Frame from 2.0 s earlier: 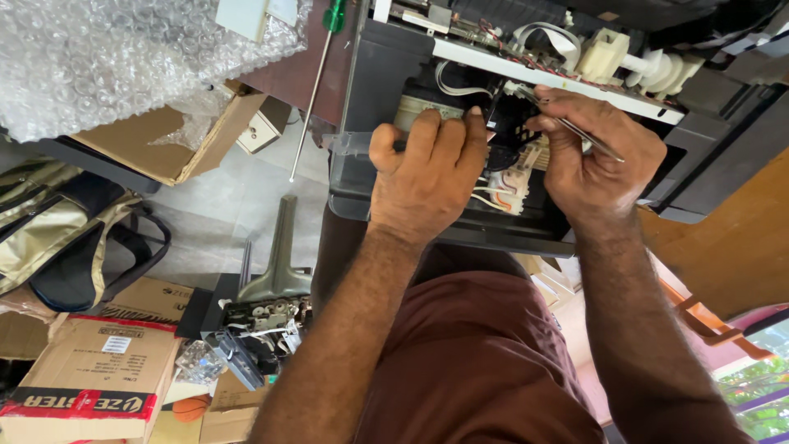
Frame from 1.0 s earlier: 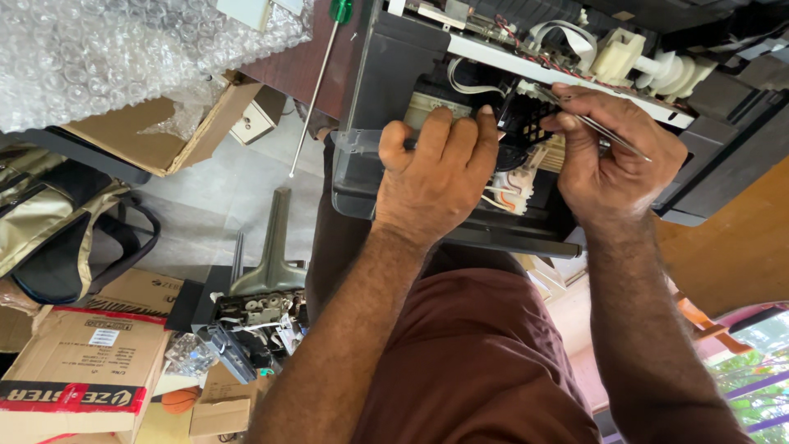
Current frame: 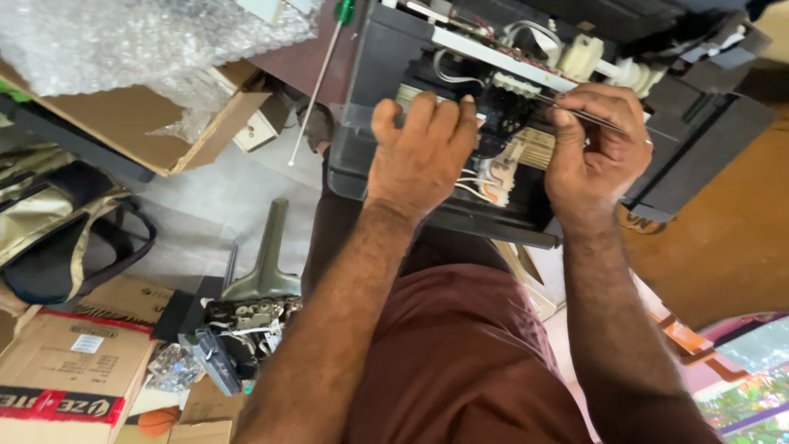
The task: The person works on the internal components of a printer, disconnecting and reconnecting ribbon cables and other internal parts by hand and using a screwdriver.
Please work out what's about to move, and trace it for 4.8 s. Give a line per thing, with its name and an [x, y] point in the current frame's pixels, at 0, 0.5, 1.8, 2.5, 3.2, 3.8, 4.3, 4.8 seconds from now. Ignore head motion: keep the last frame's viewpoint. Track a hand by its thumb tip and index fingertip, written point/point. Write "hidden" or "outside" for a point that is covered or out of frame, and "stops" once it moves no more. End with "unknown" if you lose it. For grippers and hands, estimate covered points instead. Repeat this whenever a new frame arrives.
metal tweezers: [592, 118] [581, 117] [597, 113] [570, 147] [553, 104] [723, 282] [772, 329] hidden
left hand: [464, 132]/[468, 101] [460, 130]/[470, 100] [456, 135]/[465, 103] [464, 127]/[459, 123] [473, 127]/[461, 122] [467, 125]/[450, 127] [474, 117]/[452, 118] [507, 133]/[527, 88]
right hand: [557, 106]/[565, 105] [553, 100]/[564, 101] [565, 112]/[582, 104] [556, 149]/[549, 127] [532, 110]/[508, 96] [760, 281]/[655, 304] outside/[713, 347] [556, 243]/[553, 241]

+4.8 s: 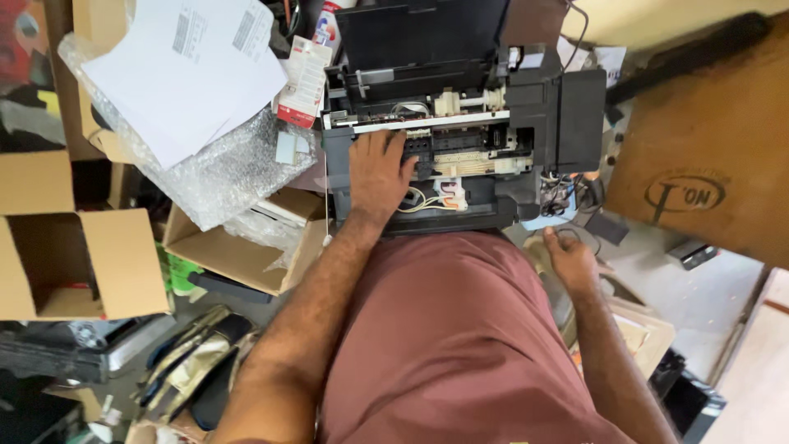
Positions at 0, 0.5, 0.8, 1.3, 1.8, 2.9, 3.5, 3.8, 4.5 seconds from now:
metal tweezers: hidden hidden hidden hidden [581, 268] [488, 178] hidden hidden hidden
left hand: [414, 160]/[403, 133] [417, 152]/[416, 129] [411, 140]/[414, 131] [417, 149]/[411, 137] [386, 223]/[377, 211] [328, 366]/[319, 369] [355, 377]/[350, 373] [357, 386]/[352, 388] [282, 314]/[267, 310]
right hand: [549, 235]/[555, 239] [518, 279]/[515, 290] [509, 282]/[506, 296] [515, 291]/[510, 307] [567, 263]/[556, 282] [473, 184]/[472, 193] [425, 157]/[459, 143] [391, 157]/[433, 120] [393, 164]/[433, 135]

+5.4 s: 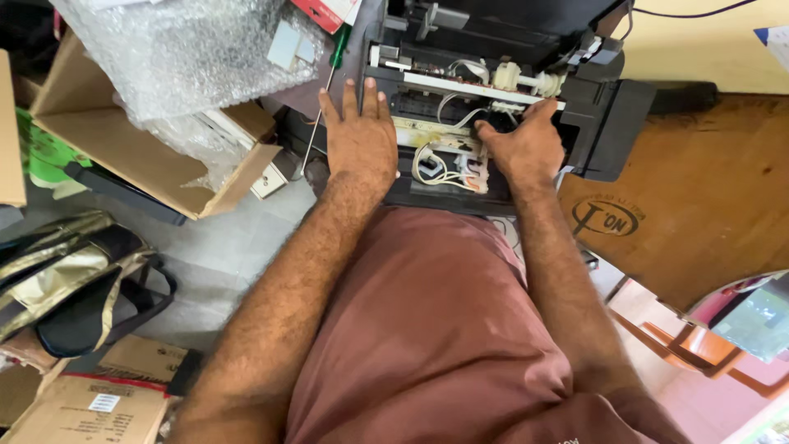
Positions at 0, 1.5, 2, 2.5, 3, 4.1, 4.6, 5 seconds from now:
metal tweezers: hidden [446, 145] [472, 166] [500, 188] [480, 199] hidden [458, 117] [455, 115]
black print head carriage: [505, 121] [497, 120] [496, 129] [496, 129] [496, 129] [508, 142] stops
white ribbon cable: [454, 118] [454, 118] [454, 118] [454, 118] [454, 118] [462, 118] [441, 109] [434, 106]
left hand: [381, 148]/[378, 91] [376, 144]/[367, 87] [378, 146]/[368, 88] [397, 167]/[377, 92] [464, 212]/[479, 176] [448, 136]/[451, 122] [451, 132]/[446, 131] [448, 131]/[443, 130]
right hand: [479, 126]/[537, 112] [467, 152]/[465, 115] [446, 174]/[450, 145] [494, 209]/[492, 184] [483, 204]/[495, 185] [483, 150]/[520, 133] [488, 151]/[515, 136] [490, 155]/[513, 136]

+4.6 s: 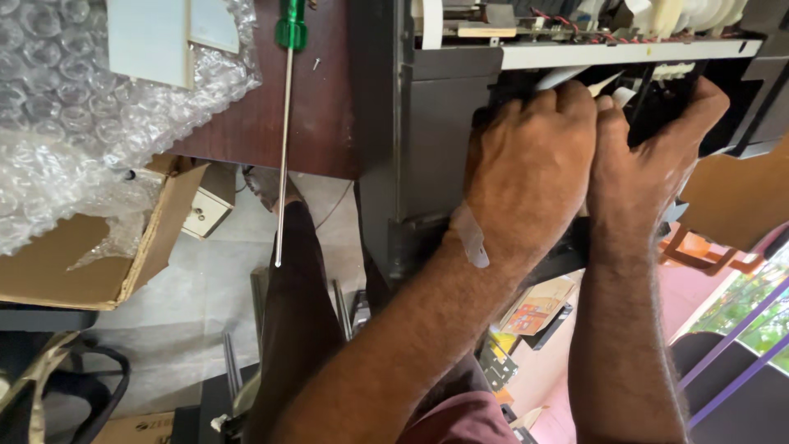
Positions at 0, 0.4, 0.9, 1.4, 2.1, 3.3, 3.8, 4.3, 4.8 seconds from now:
metal tweezers: [602, 86] [602, 89] [597, 85] [601, 79] [607, 71] hidden hidden hidden hidden
white ribbon cable: [570, 76] [562, 75] [561, 73] [559, 70] [559, 75] [577, 92] [584, 62] [600, 64] [611, 59]
left hand: [585, 119]/[570, 117] [584, 121]/[573, 123] [588, 120]/[568, 120] [583, 116]/[572, 116] [593, 115]/[579, 114] [598, 151]/[587, 146] [576, 129]/[576, 116] [560, 99]/[566, 82] [566, 89]/[567, 85]
right hand: [615, 123]/[676, 91] [616, 128]/[671, 91] [608, 124]/[666, 91] [603, 119]/[664, 91] [613, 131]/[673, 85] [599, 107]/[662, 93] [583, 118]/[664, 86] [579, 124]/[665, 77] [581, 120]/[647, 62]

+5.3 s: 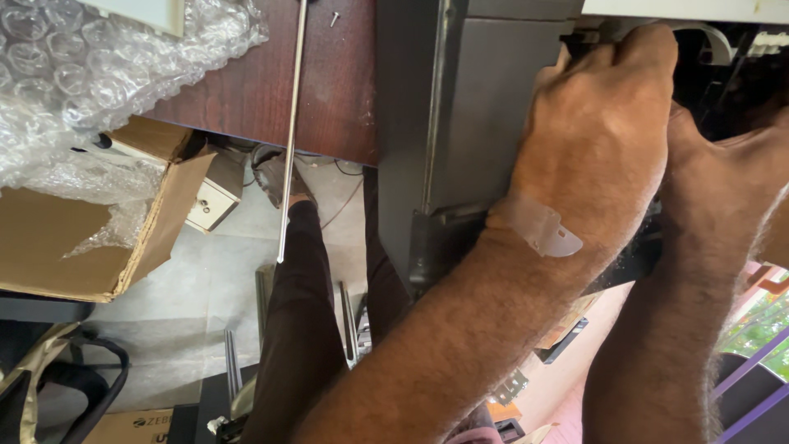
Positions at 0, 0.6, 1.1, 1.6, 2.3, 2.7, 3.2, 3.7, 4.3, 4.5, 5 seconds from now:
black print head carriage: [752, 89] [755, 93] [750, 93] [749, 93] [732, 94] [750, 78] [748, 73] [737, 72] [727, 77] [715, 76] [735, 78]
white ribbon cable: [703, 33] [692, 37] [686, 53] [695, 46] [676, 51] [684, 41] [689, 39] [668, 46] [664, 46] stops
left hand: [644, 79]/[652, 75] [645, 87]/[645, 76] [632, 100]/[629, 85] [650, 72]/[645, 74] [642, 82]/[628, 78] [642, 68]/[637, 70] [646, 77]/[639, 75] [601, 107]/[635, 60] [601, 105]/[625, 61] [596, 109]/[628, 54] [608, 94]/[631, 65]
right hand: [652, 105]/[723, 60] [649, 93]/[721, 58] [645, 118]/[742, 56] [644, 111]/[718, 66] [679, 121]/[747, 62] [713, 91]/[755, 54] [659, 119]/outside [688, 95]/[712, 94] [674, 87]/[707, 96] [674, 90]/[698, 97] [702, 96]/[737, 87]

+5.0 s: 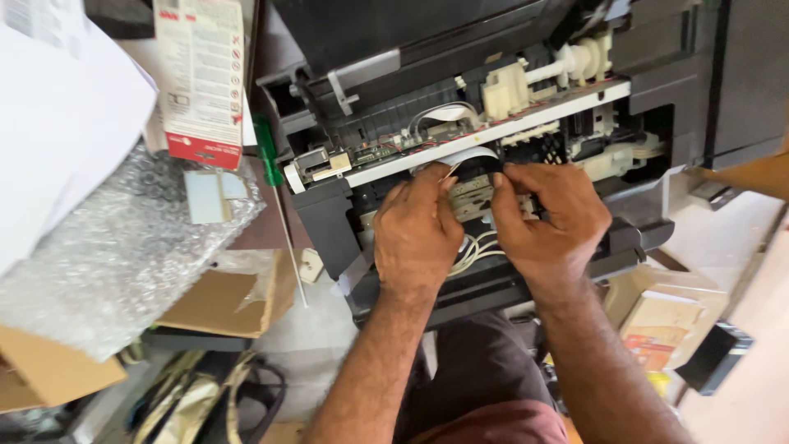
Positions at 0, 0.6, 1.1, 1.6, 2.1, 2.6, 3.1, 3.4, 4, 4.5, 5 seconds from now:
metal tweezers: [449, 174] [464, 157] [455, 156] hidden hidden hidden hidden hidden [451, 140] [452, 146] [453, 152]
black print head carriage: [533, 154] [573, 152] [573, 152] [557, 153] [549, 122] [548, 127] [534, 138] [534, 138] [534, 138] [538, 148] [534, 133]
white ribbon cable: [469, 154] [478, 143] [467, 140] [493, 132] [478, 120] [474, 120] [470, 121] [471, 119] [463, 124] [481, 145] [473, 135]
left hand: [441, 188]/[446, 169] [455, 165]/[458, 159] [450, 163]/[449, 157] [459, 156]/[464, 146] [447, 146]/[449, 129] [451, 151]/[458, 127] [441, 143]/[442, 135] [445, 143]/[444, 137] [445, 143]/[444, 139] [458, 161]/[455, 154] [442, 161]/[444, 151]
right hand: [505, 175]/[515, 167] [496, 243]/[509, 223] [511, 241]/[523, 224] [530, 185]/[545, 163] [525, 170]/[525, 146] [526, 166]/[525, 146] [472, 233]/[507, 186] [440, 257]/[504, 186] [469, 253]/[524, 175] [510, 178]/[531, 165] [501, 157]/[514, 163]

